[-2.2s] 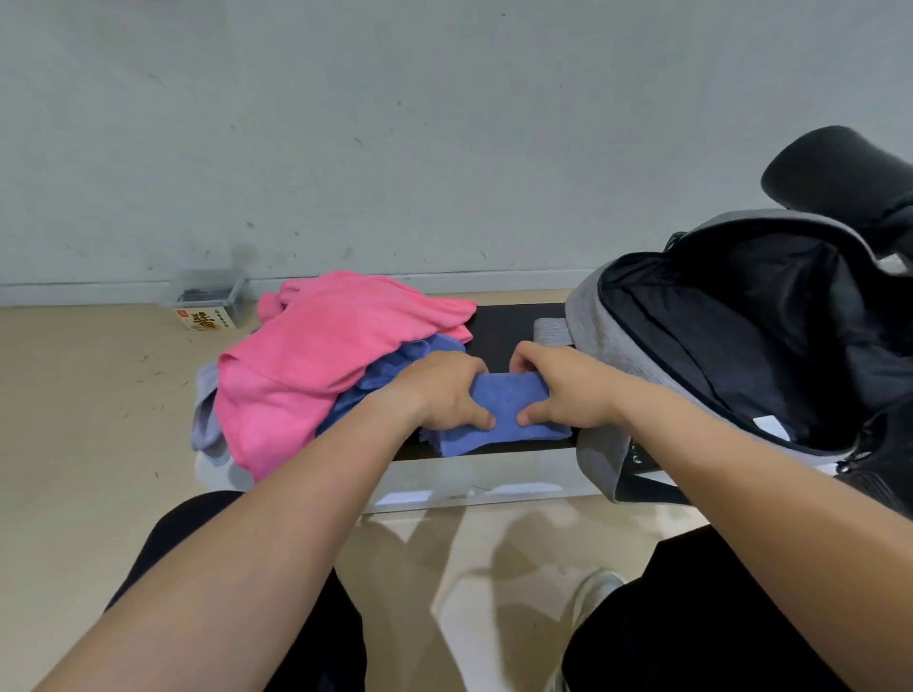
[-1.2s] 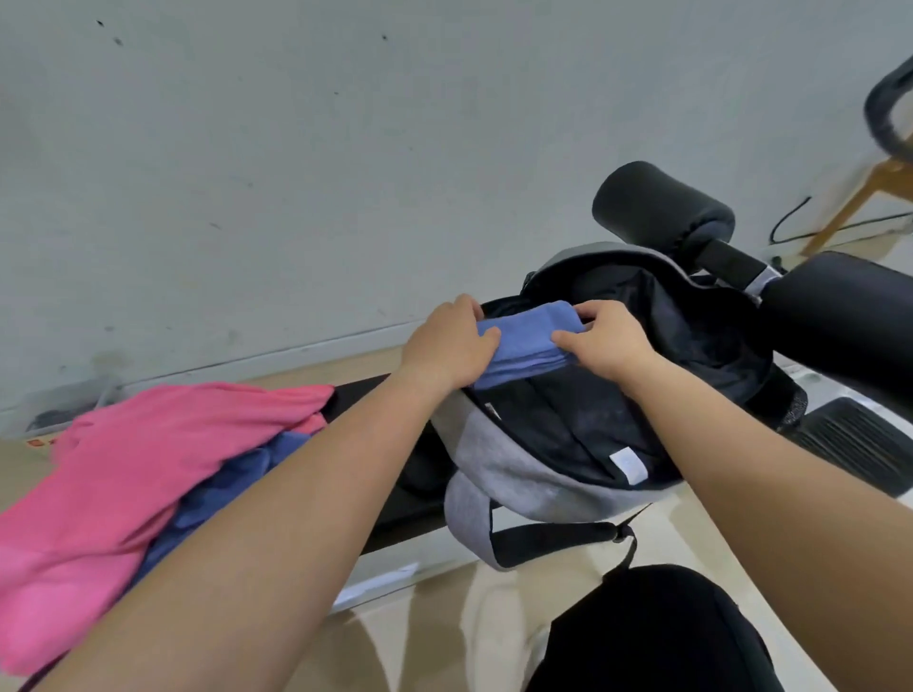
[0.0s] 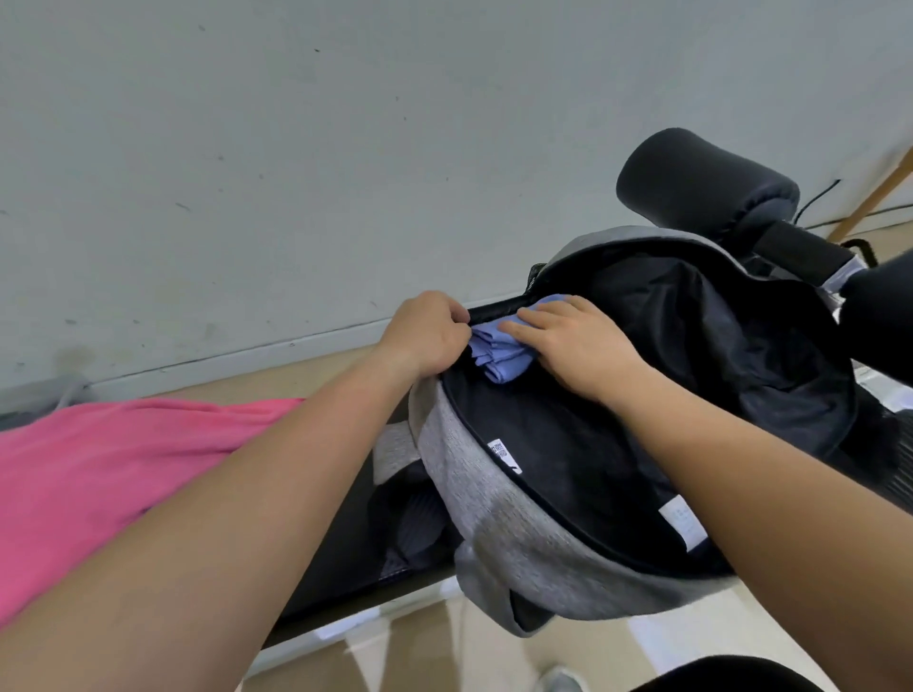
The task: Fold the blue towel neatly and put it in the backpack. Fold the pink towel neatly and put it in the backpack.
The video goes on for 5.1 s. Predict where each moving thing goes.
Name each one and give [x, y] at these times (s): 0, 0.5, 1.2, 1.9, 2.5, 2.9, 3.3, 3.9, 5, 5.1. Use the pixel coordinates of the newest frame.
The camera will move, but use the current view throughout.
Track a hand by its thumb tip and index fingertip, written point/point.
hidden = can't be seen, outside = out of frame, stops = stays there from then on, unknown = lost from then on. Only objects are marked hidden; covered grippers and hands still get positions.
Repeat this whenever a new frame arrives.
pink towel: [100, 471] [100, 471] [100, 471] [168, 483] [177, 485] [160, 488] [189, 492] [164, 524] [121, 519] [116, 517]
left hand: [452, 330]/[463, 327] [476, 332]/[505, 312] [451, 330]/[466, 314] [36, 494]/[61, 447] outside outside outside outside outside outside
right hand: [542, 350]/[515, 331] [528, 368]/[511, 306] [528, 351]/[520, 304] [230, 460]/[215, 415] [152, 427]/[162, 402] [111, 439]/[77, 442] [201, 546]/[173, 560] [63, 556]/[79, 548] outside outside

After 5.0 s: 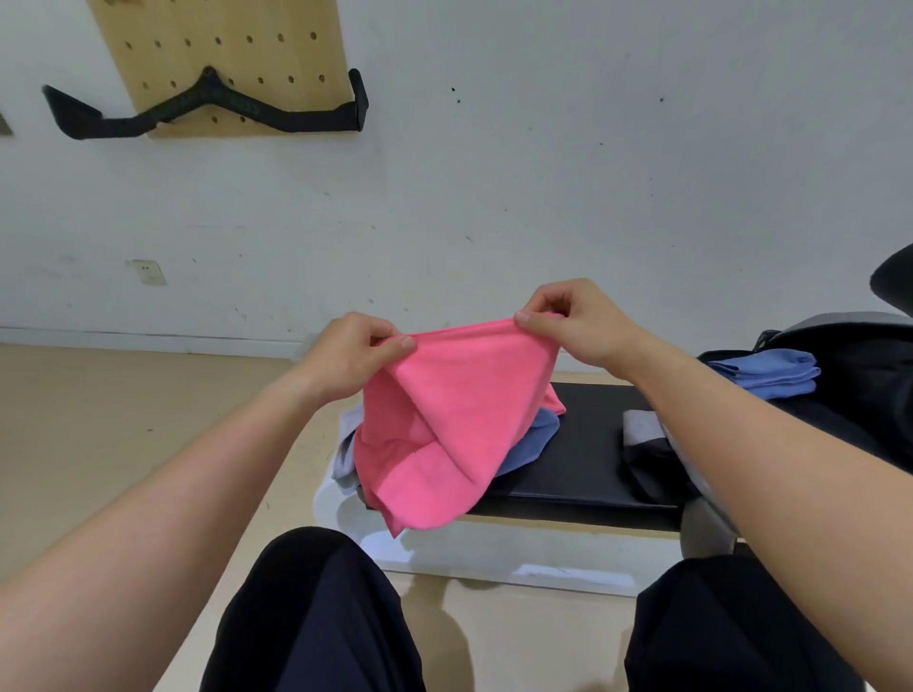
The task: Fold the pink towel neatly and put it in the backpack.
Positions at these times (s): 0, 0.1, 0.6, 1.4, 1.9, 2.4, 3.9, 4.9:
pink towel: [454, 417] [450, 415] [465, 401] [465, 374] [457, 334] [584, 285] [558, 403] [556, 409]
left hand: [410, 342]/[396, 363] [398, 331]/[383, 358] [348, 321]/[343, 341] [429, 266]/[430, 273] [370, 234]/[372, 242] [471, 175]/[468, 192] [548, 367]/[549, 363] [552, 364]/[540, 383]
right hand: [515, 317]/[524, 330] [523, 298]/[530, 312] [581, 249]/[586, 264] [526, 346]/[536, 353] [576, 243]/[583, 258] [729, 141]/[731, 179] [564, 366]/[549, 355] [562, 372]/[549, 366]

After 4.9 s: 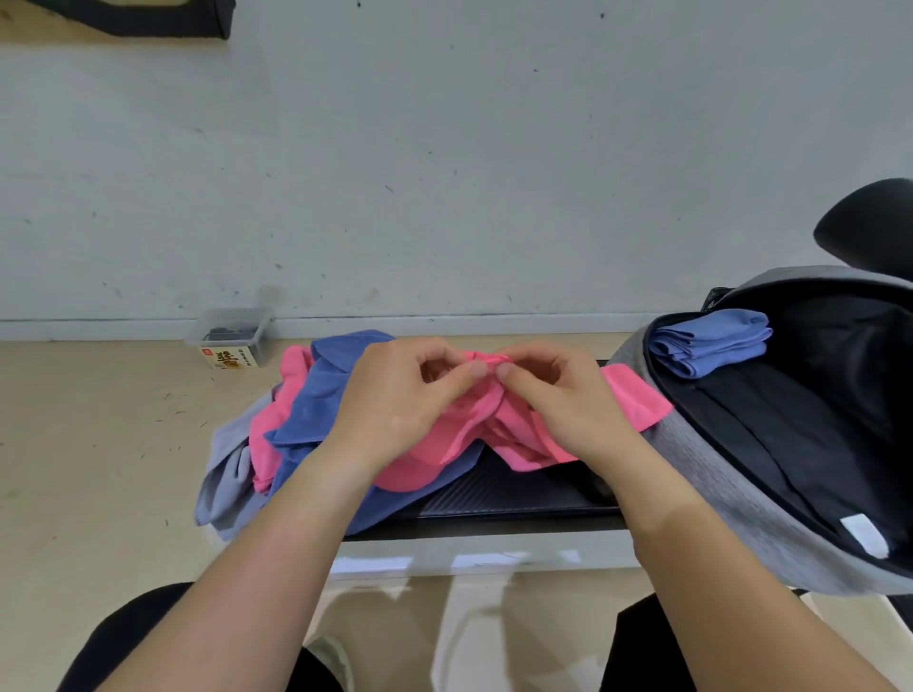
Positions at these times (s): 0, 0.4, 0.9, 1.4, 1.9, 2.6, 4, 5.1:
pink towel: [492, 417] [507, 420] [521, 404] [519, 372] [506, 393] [495, 336] [479, 361] [472, 398]
left hand: [484, 359]/[471, 385] [471, 383]/[472, 348] [461, 348]/[463, 346] [372, 365]/[393, 355] [364, 392]/[376, 396] [292, 223]/[314, 250] [320, 200]/[317, 212] [353, 259]/[351, 267]
right hand: [498, 368]/[481, 363] [521, 312]/[505, 330] [577, 244]/[558, 260] [656, 185]/[621, 187] [628, 238]/[604, 256] [687, 162]/[651, 169] [638, 234]/[631, 257] [583, 276]/[573, 286]

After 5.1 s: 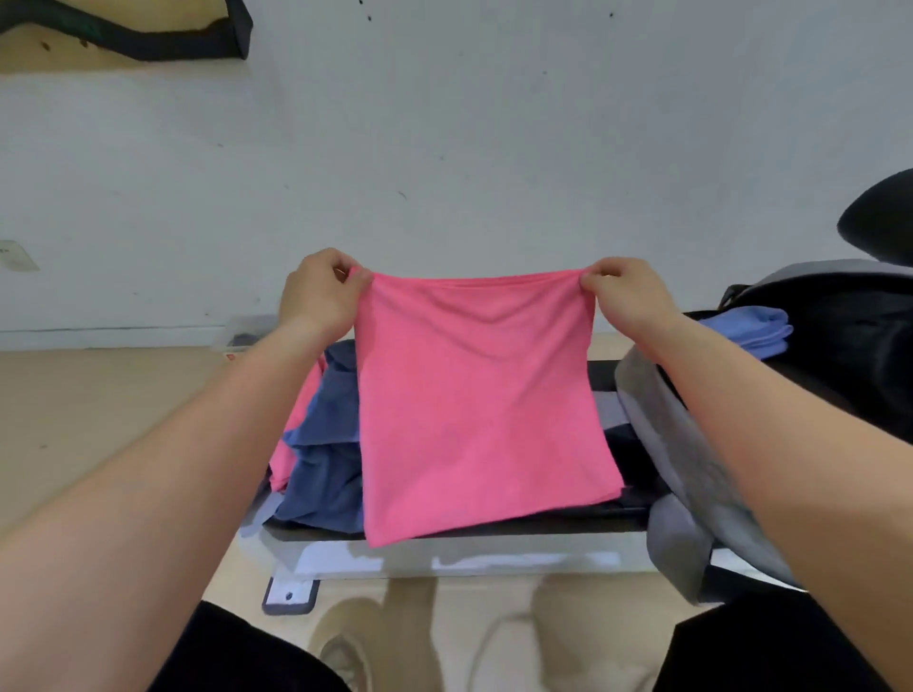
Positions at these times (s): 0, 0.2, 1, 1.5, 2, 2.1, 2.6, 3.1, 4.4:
pink towel: [481, 402] [483, 408] [486, 471] [485, 470] [493, 466] [517, 443] [521, 362] [524, 437] [516, 421]
left hand: [364, 270]/[362, 278] [358, 295]/[359, 301] [375, 547]/[377, 542] [392, 526]/[389, 533] [480, 363]/[500, 276] [510, 356]/[529, 241] [454, 264]/[444, 257] [521, 276]/[478, 216] [465, 321]/[479, 309]
right hand: [588, 281]/[578, 290] [606, 303]/[590, 311] [602, 486]/[601, 482] [596, 478]/[602, 440] [566, 354]/[552, 309] [570, 326]/[551, 279] [613, 255]/[598, 224] [547, 284]/[555, 274] [550, 307]/[564, 301]

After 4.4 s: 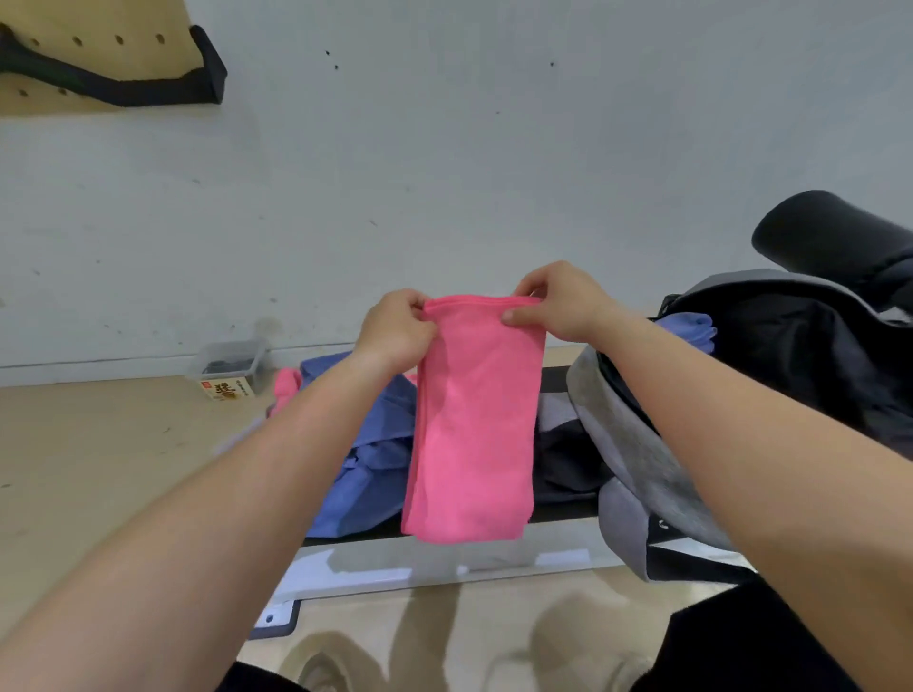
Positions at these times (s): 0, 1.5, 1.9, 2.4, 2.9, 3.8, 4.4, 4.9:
pink towel: [476, 418] [474, 466] [478, 462] [475, 466] [481, 456] [476, 482] [492, 491] [478, 491]
left hand: [429, 333]/[440, 322] [454, 454]/[459, 444] [476, 468]/[482, 429] [442, 434]/[446, 422] [449, 424]/[441, 412] [429, 503]/[434, 492] [474, 454]/[467, 458] [476, 471]/[467, 463]
right hand: [500, 318]/[512, 312] [495, 453]/[486, 429] [486, 463]/[484, 429] [504, 458]/[502, 423] [516, 434]/[511, 405] [523, 496]/[520, 484] [498, 489]/[514, 471] [489, 492]/[493, 456]

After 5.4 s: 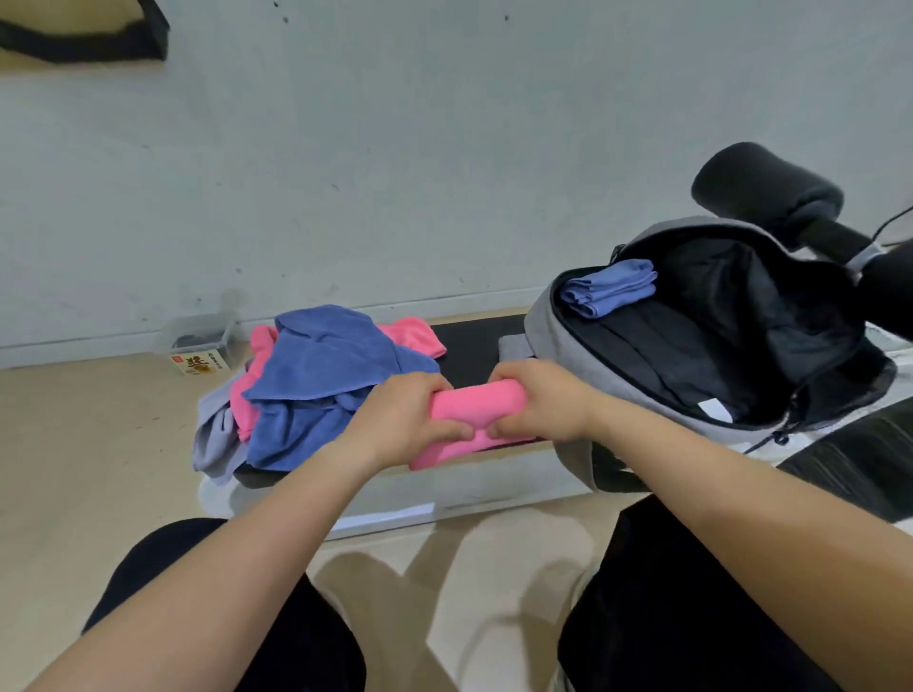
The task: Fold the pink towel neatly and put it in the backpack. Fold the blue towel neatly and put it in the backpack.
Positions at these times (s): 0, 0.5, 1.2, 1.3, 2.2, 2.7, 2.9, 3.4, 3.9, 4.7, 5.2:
pink towel: [472, 418] [633, 299] [648, 324] [645, 323] [639, 320] [633, 322] [640, 318] [647, 319] [647, 321] [658, 312] [658, 312]
left hand: [474, 432]/[451, 414] [612, 305]/[600, 278] [586, 310]/[585, 292] [567, 317]/[567, 297] [615, 301]/[612, 283] [578, 278]/[594, 264] [565, 277]/[569, 278] [576, 263]/[584, 273] [580, 271]/[580, 279] [379, 319]/[380, 306] [346, 401]/[333, 337]
right hand: [490, 433]/[494, 405] [655, 280]/[673, 271] [628, 345]/[637, 309] [627, 353]/[633, 307] [648, 280]/[637, 252] [626, 278]/[634, 293] [615, 264]/[616, 278] [590, 289]/[619, 269] [594, 287]/[618, 269] [433, 325]/[445, 306] [363, 389]/[359, 350]

